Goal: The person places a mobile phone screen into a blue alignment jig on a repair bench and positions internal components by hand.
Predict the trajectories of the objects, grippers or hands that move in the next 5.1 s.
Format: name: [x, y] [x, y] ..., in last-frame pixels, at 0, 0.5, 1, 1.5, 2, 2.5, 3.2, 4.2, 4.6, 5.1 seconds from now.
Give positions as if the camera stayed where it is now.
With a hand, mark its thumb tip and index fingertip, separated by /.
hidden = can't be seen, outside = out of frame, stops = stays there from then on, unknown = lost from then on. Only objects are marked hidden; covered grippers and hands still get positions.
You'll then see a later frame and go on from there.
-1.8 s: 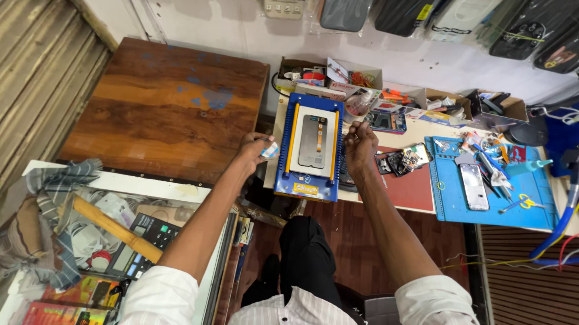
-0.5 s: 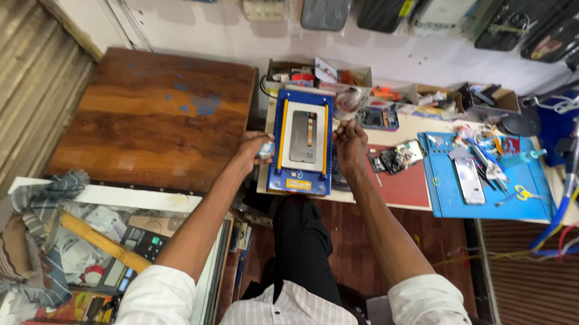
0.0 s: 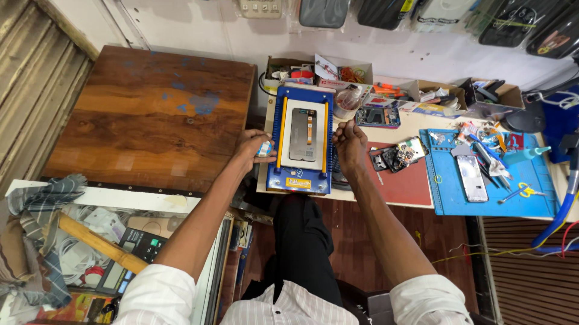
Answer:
small blue spool of cutting wire: [264, 149] [267, 142] [276, 138] [264, 142] [267, 126] [263, 133] [269, 136] [240, 152] [258, 157] [280, 161]
left hand: [270, 134]/[270, 137] [272, 128]/[270, 133] [280, 124]/[280, 129] [268, 130]/[269, 134] [271, 114]/[272, 120] [266, 123]/[268, 127] [271, 126]/[274, 129] [246, 139]/[248, 142] [271, 149]/[272, 146] [287, 149]/[295, 147]
right hand: [352, 120]/[342, 126] [361, 127]/[350, 135] [356, 139]/[347, 144] [335, 125]/[341, 127] [341, 132]/[347, 130] [342, 127]/[342, 130] [347, 132]/[348, 140] [267, 140]/[264, 139] [299, 151]/[297, 157] [324, 130]/[324, 135]

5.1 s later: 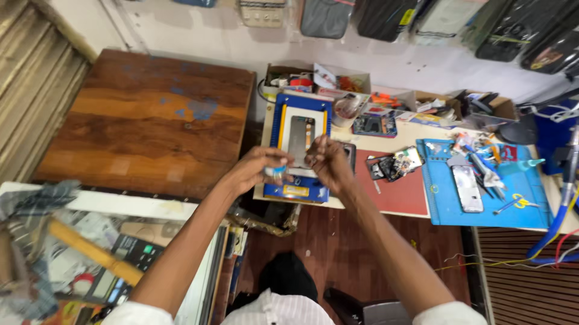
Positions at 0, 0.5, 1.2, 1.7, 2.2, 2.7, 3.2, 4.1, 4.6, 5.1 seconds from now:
small blue spool of cutting wire: [275, 171] [284, 151] [258, 118] [258, 132] [258, 147] [258, 160] [268, 145] [278, 145] [283, 144] [290, 144]
left hand: [283, 159]/[291, 156] [292, 150]/[296, 144] [270, 98]/[266, 104] [449, 315]/[442, 282] outside [274, 149]/[268, 153] [284, 147]/[276, 148] [291, 155]/[278, 148] [304, 137]/[296, 138] [302, 136]/[301, 135]
right hand: [319, 140]/[319, 145] [320, 119]/[319, 123] [321, 116]/[317, 115] [327, 152]/[330, 151] [330, 158]/[328, 153] [316, 156]/[320, 145] [314, 158]/[321, 151] [304, 158]/[310, 154] [291, 155]/[290, 148] [340, 117]/[335, 126]

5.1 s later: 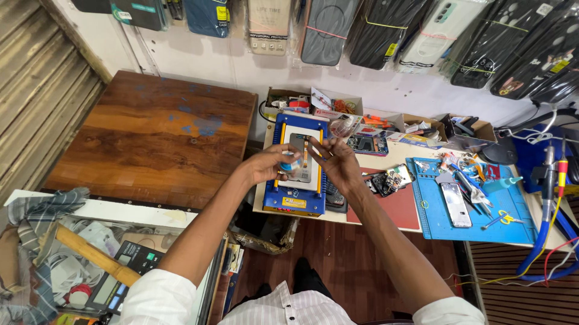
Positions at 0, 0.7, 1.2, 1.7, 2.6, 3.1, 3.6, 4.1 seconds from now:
small blue spool of cutting wire: [289, 163] [279, 143] [275, 134] [275, 131] [273, 135] [277, 143] stops
left hand: [300, 155]/[299, 155] [285, 134]/[287, 133] [285, 132]/[284, 128] [289, 133]/[284, 132] [284, 129]/[281, 128] [284, 131]/[281, 133] [283, 134]/[281, 136] [283, 137]/[279, 138]
right hand: [335, 138]/[331, 147] [312, 105]/[307, 114] [304, 113]/[304, 113] [308, 123]/[311, 120] stops

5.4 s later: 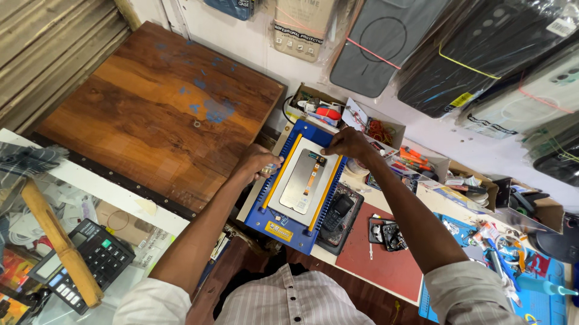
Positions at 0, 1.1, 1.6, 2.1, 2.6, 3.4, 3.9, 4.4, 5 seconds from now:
small blue spool of cutting wire: [269, 169] [276, 174] [266, 192] [261, 204] [264, 221] [263, 229] [271, 211] [276, 220] [267, 242]
left hand: [282, 160]/[275, 166] [284, 162]/[278, 166] [275, 184]/[269, 188] [271, 196]/[264, 198] [272, 210]/[266, 211] [269, 216]/[266, 222] [274, 201]/[269, 204] [270, 214]/[269, 218] [264, 233]/[262, 238]
right hand: [324, 154]/[332, 152] [336, 158]/[344, 155] [328, 156]/[331, 156] [335, 161]/[335, 158] [331, 154]/[331, 151] [328, 146]/[327, 144] [335, 141]/[333, 136] [335, 144]/[336, 140] [324, 151]/[327, 149]

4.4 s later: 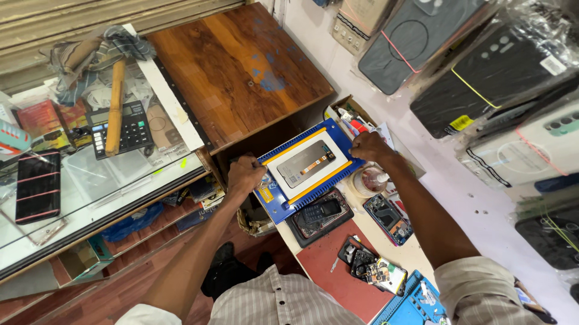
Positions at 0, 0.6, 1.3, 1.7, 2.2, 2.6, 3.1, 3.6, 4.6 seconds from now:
small blue spool of cutting wire: [264, 178] [246, 189] [241, 187] [248, 177] [259, 169] [261, 172] [256, 183] [249, 188] [245, 180]
left hand: [262, 169]/[260, 174] [248, 179]/[244, 184] [244, 170]/[241, 174] [251, 160]/[246, 162] [263, 153]/[258, 156] [263, 160]/[262, 163] [256, 170]/[254, 171] [251, 176]/[247, 179] [248, 170]/[243, 173]
right hand: [351, 153]/[354, 152] [337, 151]/[342, 153] [337, 154]/[342, 156] [345, 155]/[348, 157] [357, 159]/[361, 162] [360, 166]/[365, 169] [356, 160]/[359, 164] [346, 158]/[350, 162] [344, 159]/[346, 162]

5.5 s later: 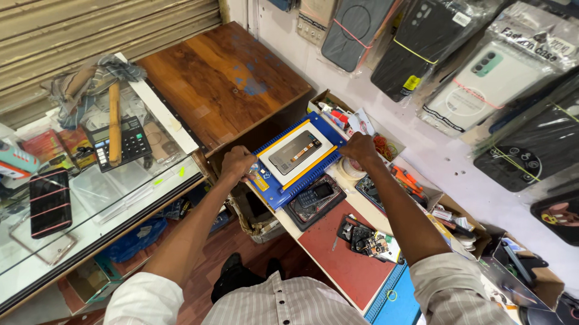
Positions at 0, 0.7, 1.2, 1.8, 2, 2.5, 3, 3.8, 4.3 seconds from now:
small blue spool of cutting wire: [252, 168] [248, 173] [245, 173] [243, 176] [244, 175] [249, 169] [255, 167] [241, 175] [238, 173]
left hand: [254, 158]/[252, 161] [252, 162]/[249, 163] [249, 162]/[246, 164] [246, 166]/[244, 168] [245, 165]/[244, 167] [252, 156]/[250, 159] [257, 154]/[256, 158] [244, 164]/[242, 167] [241, 161]/[240, 165]
right hand: [347, 154]/[350, 153] [342, 149]/[350, 149] [339, 145]/[347, 142] [336, 144]/[342, 147] [335, 143]/[342, 146] [335, 148]/[340, 148] [337, 150]/[338, 149] [334, 142]/[340, 142] [332, 141]/[337, 141]

